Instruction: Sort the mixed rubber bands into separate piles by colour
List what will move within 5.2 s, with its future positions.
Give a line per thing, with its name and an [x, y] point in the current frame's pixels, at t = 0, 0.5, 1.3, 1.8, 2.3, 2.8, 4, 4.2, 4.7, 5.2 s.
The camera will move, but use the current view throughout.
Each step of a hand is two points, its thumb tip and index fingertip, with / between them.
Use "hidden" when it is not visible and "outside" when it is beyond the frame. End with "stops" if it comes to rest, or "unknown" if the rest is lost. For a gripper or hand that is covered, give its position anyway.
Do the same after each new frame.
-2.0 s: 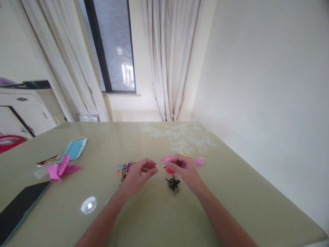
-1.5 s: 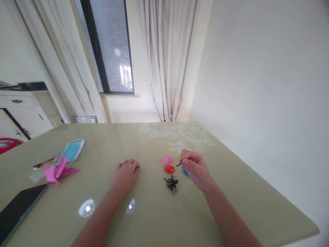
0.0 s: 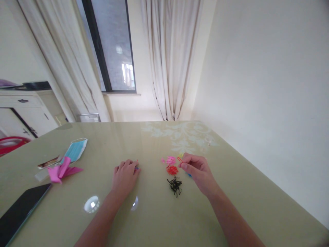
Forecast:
red rubber band: [180, 160] [176, 165] hidden hidden hidden hidden hidden hidden hidden hidden
black rubber band: hidden hidden hidden [161, 169] [169, 166] [174, 177] hidden hidden hidden hidden
left hand: [137, 169]/[138, 166] [137, 167]/[138, 168] [143, 158]/[142, 158] [159, 168]/[157, 166] [146, 165]/[146, 164] [136, 164]/[138, 164] [138, 168]/[140, 166] [138, 167]/[139, 168] [145, 161]/[146, 161] [160, 173]/[157, 169]
right hand: [181, 164]/[183, 170] [177, 163]/[176, 166] [168, 166]/[164, 167] [162, 170]/[162, 173] [171, 165]/[172, 169] [174, 178]/[176, 181] [178, 163]/[179, 165] [177, 160]/[177, 163] [172, 156]/[171, 159] [160, 170]/[160, 174]

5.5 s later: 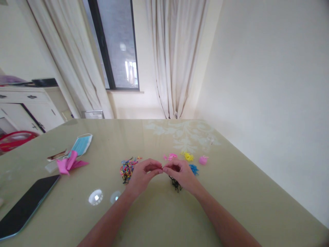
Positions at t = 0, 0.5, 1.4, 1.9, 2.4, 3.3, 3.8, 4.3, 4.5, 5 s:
black rubber band: [163, 169] [164, 168] [179, 157] [181, 158] [173, 173] hidden hidden hidden hidden hidden
red rubber band: hidden hidden hidden hidden [144, 154] [181, 154] [175, 162] hidden hidden hidden
yellow rubber band: hidden hidden hidden hidden hidden hidden [155, 164] [163, 169] [162, 169] [181, 154]
left hand: [163, 171]/[161, 167] [158, 166]/[156, 163] [140, 160]/[139, 157] [139, 160]/[140, 161] [143, 155]/[144, 157] [156, 164]/[157, 163] [155, 164]/[154, 159] [163, 169]/[162, 164] [163, 169]/[162, 165] [139, 170]/[141, 169]
right hand: [163, 168]/[163, 171] [165, 168]/[169, 173] [180, 157]/[181, 162] [182, 160]/[185, 165] [173, 171]/[178, 175] [182, 156]/[183, 159] [176, 161]/[175, 163] [163, 168]/[164, 169] [163, 168]/[164, 170] [184, 156]/[184, 159]

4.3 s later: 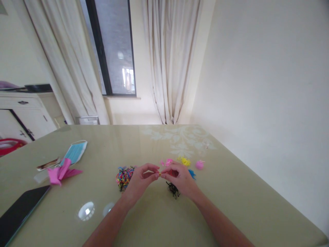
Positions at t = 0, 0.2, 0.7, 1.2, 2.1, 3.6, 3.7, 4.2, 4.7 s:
yellow rubber band: [160, 174] [159, 175] [178, 159] [183, 157] hidden hidden hidden hidden hidden
pink rubber band: hidden hidden hidden hidden hidden hidden hidden [158, 170] [178, 159]
left hand: [160, 174]/[159, 170] [160, 175]/[159, 170] [136, 177]/[138, 175] [136, 176]/[138, 178] [154, 172]/[154, 175] [135, 164]/[136, 165] [137, 161]/[138, 163] [157, 169]/[156, 169] [137, 175]/[139, 177]
right hand: [161, 174]/[162, 174] [161, 174]/[161, 176] [180, 160]/[181, 164] [184, 156]/[184, 158] [189, 158]/[189, 161] [171, 159]/[168, 162] [171, 159]/[167, 162] [159, 169]/[159, 172] [179, 158]/[179, 162]

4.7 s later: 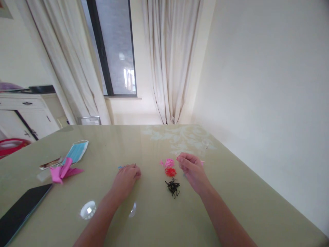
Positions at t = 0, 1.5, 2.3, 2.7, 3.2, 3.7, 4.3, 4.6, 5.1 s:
blue rubber band: hidden hidden hidden hidden hidden [151, 166] [160, 170] [178, 159] [184, 159]
left hand: [137, 175]/[139, 177] [135, 169]/[135, 168] [133, 163]/[134, 163] [134, 164]/[135, 163] [134, 165]/[136, 165] [148, 168]/[151, 169] [154, 172]/[155, 173] [138, 169]/[140, 168] [138, 168]/[140, 170]
right hand: [178, 158]/[177, 162] [182, 155]/[181, 159] [163, 163]/[161, 167] [161, 169]/[159, 172] [162, 169]/[160, 171] [161, 168]/[161, 171] [164, 168]/[165, 172] [183, 157]/[182, 161] [186, 156]/[186, 161]

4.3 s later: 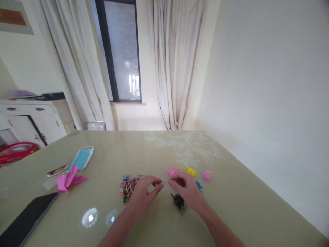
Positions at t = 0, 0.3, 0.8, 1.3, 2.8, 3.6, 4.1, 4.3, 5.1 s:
blue rubber band: [166, 181] [184, 171] [191, 171] [194, 180] hidden hidden hidden hidden hidden
black rubber band: hidden hidden hidden hidden [170, 186] [179, 178] [180, 179] [178, 193] hidden
pink rubber band: hidden hidden hidden hidden hidden hidden hidden [150, 171] [168, 177]
left hand: [159, 183]/[160, 184] [142, 178]/[144, 177] [143, 177]/[144, 179] [144, 170]/[145, 170] [169, 186]/[168, 186] [141, 178]/[141, 180] [144, 170]/[144, 170] [151, 174]/[150, 172] [152, 176]/[153, 175]
right hand: [169, 180]/[170, 183] [190, 169]/[188, 173] [194, 168]/[193, 173] [195, 176]/[196, 180] [170, 184]/[170, 188] [182, 174]/[182, 179] [181, 176]/[180, 180] [179, 189]/[181, 196] [170, 178]/[172, 183]

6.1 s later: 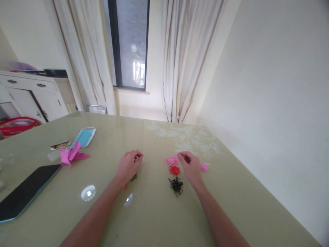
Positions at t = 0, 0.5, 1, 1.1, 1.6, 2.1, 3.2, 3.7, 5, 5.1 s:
black rubber band: hidden hidden [161, 166] [164, 166] [184, 163] [176, 178] hidden hidden hidden hidden
red rubber band: hidden hidden hidden hidden hidden hidden [184, 162] [177, 165] hidden hidden
left hand: [141, 156]/[143, 158] [143, 156]/[144, 157] [163, 168]/[162, 164] [160, 166]/[159, 163] [138, 162]/[139, 164] [143, 154]/[142, 156] [149, 163]/[150, 162] [156, 164]/[156, 165] [152, 163]/[156, 163] [147, 162]/[152, 159]
right hand: [178, 154]/[177, 156] [175, 156]/[173, 158] [163, 165]/[162, 167] [168, 162]/[166, 165] [188, 161]/[186, 162] [177, 177]/[177, 180] [186, 161]/[183, 164] [177, 163]/[175, 167] [176, 169]/[177, 172] [180, 168]/[180, 169]

